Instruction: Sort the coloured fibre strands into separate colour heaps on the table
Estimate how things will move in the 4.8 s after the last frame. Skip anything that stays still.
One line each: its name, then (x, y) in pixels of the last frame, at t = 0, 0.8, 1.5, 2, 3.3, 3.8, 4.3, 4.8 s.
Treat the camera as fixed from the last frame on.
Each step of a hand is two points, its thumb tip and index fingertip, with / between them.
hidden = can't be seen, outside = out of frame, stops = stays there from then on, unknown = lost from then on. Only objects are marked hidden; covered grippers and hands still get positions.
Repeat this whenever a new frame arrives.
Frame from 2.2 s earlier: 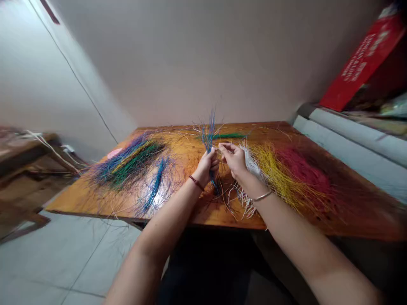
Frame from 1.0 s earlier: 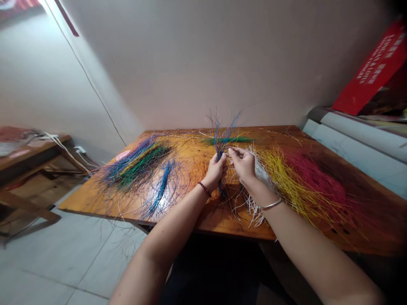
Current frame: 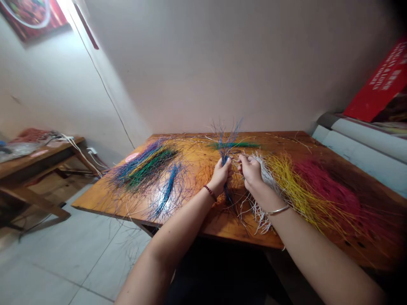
left hand: (233, 157)/(232, 161) (226, 154)/(228, 160) (235, 157)/(232, 165) (239, 159)/(235, 166) (238, 158)/(237, 166) (238, 157)/(239, 166) (235, 156)/(239, 166) (230, 155)/(230, 166)
right hand: (238, 154)/(240, 157) (232, 156)/(232, 158) (233, 154)/(232, 154) (233, 154)/(235, 157) (237, 155)/(239, 154) (238, 153)/(240, 155) (240, 149)/(240, 154) (244, 147)/(239, 158)

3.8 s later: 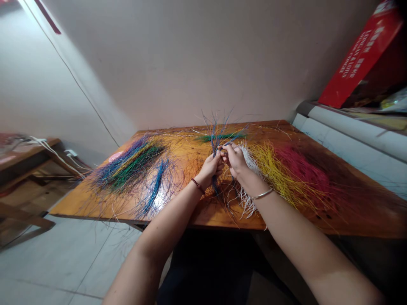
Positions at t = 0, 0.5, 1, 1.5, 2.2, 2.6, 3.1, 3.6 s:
bundle of mixed blue and purple fibre strands: (215, 152) (214, 151) (211, 150) (210, 151) (203, 150) (209, 150) (210, 151) (205, 148)
small bunch of blue fibre strands: hidden hidden (233, 143) (229, 152) (228, 151) (229, 150) (230, 153) (225, 145)
left hand: (222, 149)/(223, 157) (219, 148)/(223, 158) (214, 148)/(216, 159) (214, 148)/(214, 159) (207, 147)/(210, 155) (214, 148)/(214, 159) (213, 149)/(215, 158) (207, 145)/(211, 155)
right hand: (222, 145)/(224, 147) (223, 141)/(224, 146) (227, 139)/(223, 149) (223, 140)/(226, 151) (216, 144)/(221, 154) (218, 144)/(224, 152) (214, 152)/(221, 158) (210, 151)/(212, 153)

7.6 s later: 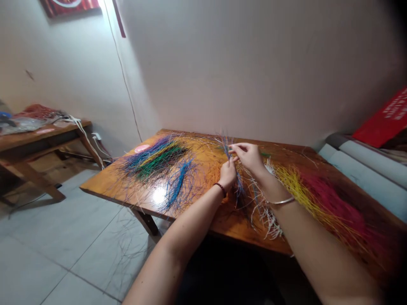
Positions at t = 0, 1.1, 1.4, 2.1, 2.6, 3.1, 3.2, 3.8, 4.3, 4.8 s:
bundle of mixed blue and purple fibre strands: (230, 161) (240, 160) (241, 161) (242, 160) (241, 159) (242, 158) (243, 159) (244, 159) (246, 161) (247, 161)
left hand: (235, 157)/(237, 161) (245, 157)/(241, 169) (245, 157)/(240, 169) (246, 158)/(241, 170) (246, 156)/(240, 169) (246, 156)/(241, 168) (246, 156)/(241, 169) (248, 157)/(242, 169) (251, 162)/(247, 172) (252, 163)/(246, 174)
right hand: (229, 148)/(226, 150) (246, 159)/(247, 160) (252, 158)/(252, 157) (247, 158)/(251, 162) (249, 157)/(250, 160) (252, 155)/(252, 160) (252, 154)/(253, 160) (250, 156)/(251, 155) (248, 156)/(246, 156) (249, 157)/(248, 158)

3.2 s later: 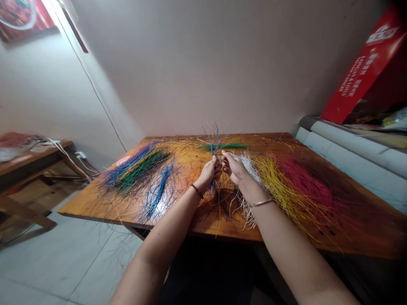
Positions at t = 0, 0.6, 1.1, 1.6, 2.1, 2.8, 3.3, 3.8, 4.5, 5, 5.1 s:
left hand: (216, 154)/(215, 167) (218, 155)/(215, 168) (222, 159)/(222, 170) (224, 160)/(221, 171) (220, 157)/(220, 169) (218, 158)/(217, 169) (223, 162)/(222, 173) (220, 158)/(219, 169) stops
right hand: (221, 152)/(224, 157) (218, 154)/(221, 153) (218, 155)/(218, 154) (221, 155)/(221, 156) (222, 152)/(224, 158) (217, 156)/(217, 153) (220, 156)/(221, 157) unknown

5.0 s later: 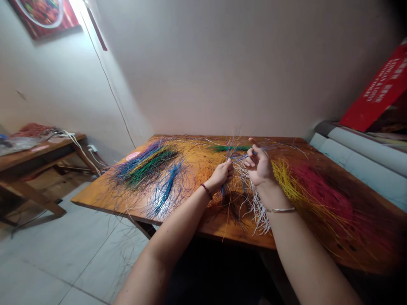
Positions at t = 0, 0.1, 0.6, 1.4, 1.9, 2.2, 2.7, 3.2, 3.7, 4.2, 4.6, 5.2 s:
bundle of mixed blue and purple fibre strands: (228, 163) (227, 162) (226, 161) (227, 161) (225, 160) (225, 160) (229, 160) (227, 160) (221, 159) (223, 159) (227, 160) (226, 159)
left hand: (233, 158)/(228, 170) (232, 157)/(227, 169) (231, 156)/(227, 168) (230, 155)/(226, 169) (228, 155)/(228, 166) (229, 156)/(228, 165) (233, 158)/(230, 167) (231, 157)/(231, 167) (226, 155)/(225, 164) (229, 156)/(227, 163) stops
right hand: (252, 146)/(250, 143) (255, 145)/(251, 144) (251, 148)/(249, 149) (236, 154)/(240, 155) (241, 152)/(238, 154) (238, 150)/(238, 160) (232, 155)/(234, 156) (238, 153)/(238, 157) (240, 151)/(236, 159) (235, 154)/(241, 160) (237, 153)/(242, 156) (234, 153)/(237, 155)

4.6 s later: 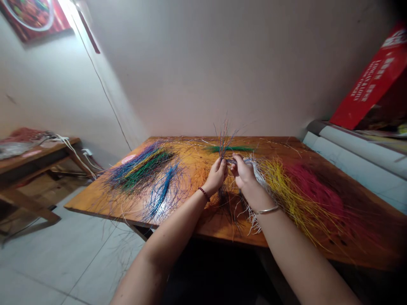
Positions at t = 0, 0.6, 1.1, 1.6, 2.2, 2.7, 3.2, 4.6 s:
bundle of mixed blue and purple fibre strands: (222, 161) (221, 160) (221, 160) (216, 160) (215, 160) (218, 161) (219, 161) (213, 164)
left hand: (227, 159)/(225, 166) (227, 158)/(224, 165) (228, 158)/(225, 162) (224, 158)/(221, 162) (222, 156)/(219, 163) (225, 158)/(222, 164) (225, 158)/(223, 164) (216, 161)/(216, 167)
right hand: (231, 153)/(236, 156) (228, 154)/(232, 156) (227, 153)/(226, 156) (225, 156)/(229, 167) (227, 156)/(232, 164) (227, 156)/(228, 159) (225, 156)/(227, 157) (230, 153)/(242, 164)

